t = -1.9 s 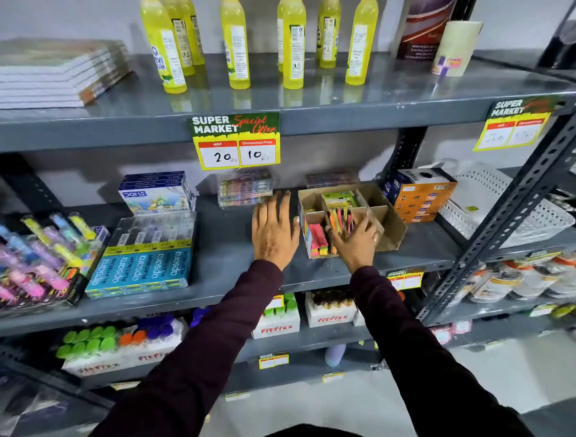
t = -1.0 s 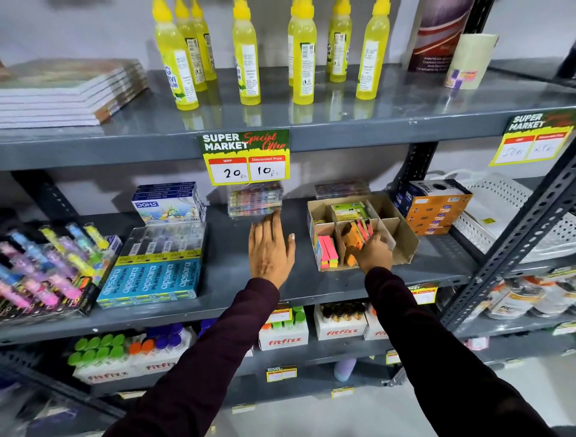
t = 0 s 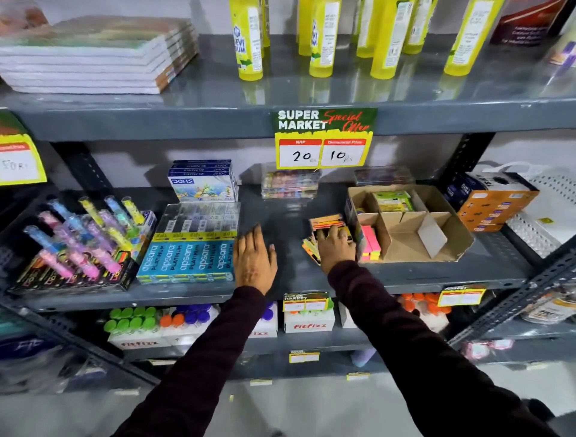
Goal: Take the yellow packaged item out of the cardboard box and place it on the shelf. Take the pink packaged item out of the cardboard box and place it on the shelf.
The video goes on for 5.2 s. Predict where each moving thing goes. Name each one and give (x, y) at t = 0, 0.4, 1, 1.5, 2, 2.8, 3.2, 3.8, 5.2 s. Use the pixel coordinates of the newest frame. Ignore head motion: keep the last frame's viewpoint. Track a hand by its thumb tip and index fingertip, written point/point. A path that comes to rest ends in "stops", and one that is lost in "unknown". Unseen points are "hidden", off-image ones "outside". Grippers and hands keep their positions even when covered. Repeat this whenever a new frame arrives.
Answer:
orange sticky note pack: (327, 223) (323, 228) (317, 210) (265, 220) stops
pink sticky note pack: (328, 231) (325, 228) (322, 224) (322, 224) (319, 221) (311, 209) stops
yellow sticky note pack: (314, 247) (329, 235) (329, 235) (329, 235) (329, 235) (320, 229) (278, 222) (279, 243) (279, 243)
left hand: (269, 248)/(256, 228) (290, 270)/(265, 244) (289, 301)/(266, 249) (280, 296)/(264, 248) (280, 297)/(265, 248) (280, 299)/(264, 249) (280, 298)/(259, 249) stops
right hand: (326, 253)/(324, 233) (322, 235)/(340, 221) (326, 203)/(328, 199) (283, 225)/(279, 215) (321, 225)/(329, 219) (325, 237)/(333, 219) (292, 236)/(280, 221) (322, 237)/(334, 224) (286, 240)/(276, 232)

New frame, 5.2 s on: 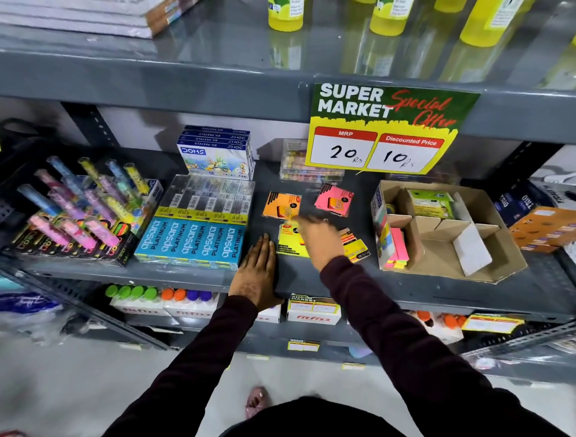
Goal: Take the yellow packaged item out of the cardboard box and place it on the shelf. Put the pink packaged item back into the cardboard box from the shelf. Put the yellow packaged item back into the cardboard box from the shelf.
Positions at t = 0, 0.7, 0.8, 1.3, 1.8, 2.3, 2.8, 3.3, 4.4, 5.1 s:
pink sticky note pack: (334, 200) (334, 200) (334, 200) (334, 200) (334, 200) (334, 200) (334, 200) (334, 199) (397, 206) (431, 240)
yellow sticky note pack: (292, 240) (292, 240) (292, 240) (292, 240) (291, 240) (430, 213) (433, 249) (434, 256) hidden hidden
right hand: (301, 234)/(291, 222) (338, 228)/(345, 217) (340, 208)/(342, 202) (274, 212)/(277, 205) (296, 263)/(304, 232) (406, 223)/(447, 234) (422, 249)/(450, 252) (352, 189)/(360, 197) (385, 223)/(414, 226) (431, 235)/(446, 233)

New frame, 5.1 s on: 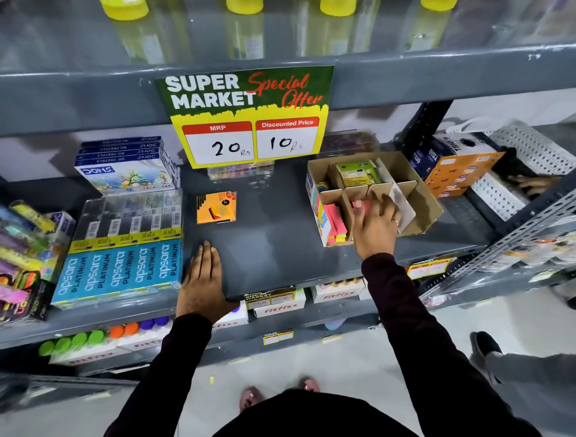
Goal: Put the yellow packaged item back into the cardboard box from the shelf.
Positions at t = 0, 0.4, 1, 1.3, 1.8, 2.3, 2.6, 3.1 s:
orange sticky note pack: (216, 207) (216, 207) (230, 215) (255, 204) (367, 195) (359, 200) (362, 200) (366, 206)
left hand: (239, 305)/(212, 251) (241, 303)/(211, 254) (243, 291)/(209, 246) (244, 295)/(209, 246) (244, 302)/(208, 248) stops
right hand: (360, 203)/(374, 198) (227, 218)/(238, 187) (230, 236)/(244, 215) (254, 228)/(280, 206) (354, 205)/(385, 213) (356, 209)/(373, 205) (359, 211)/(366, 203) (360, 220)/(364, 208)

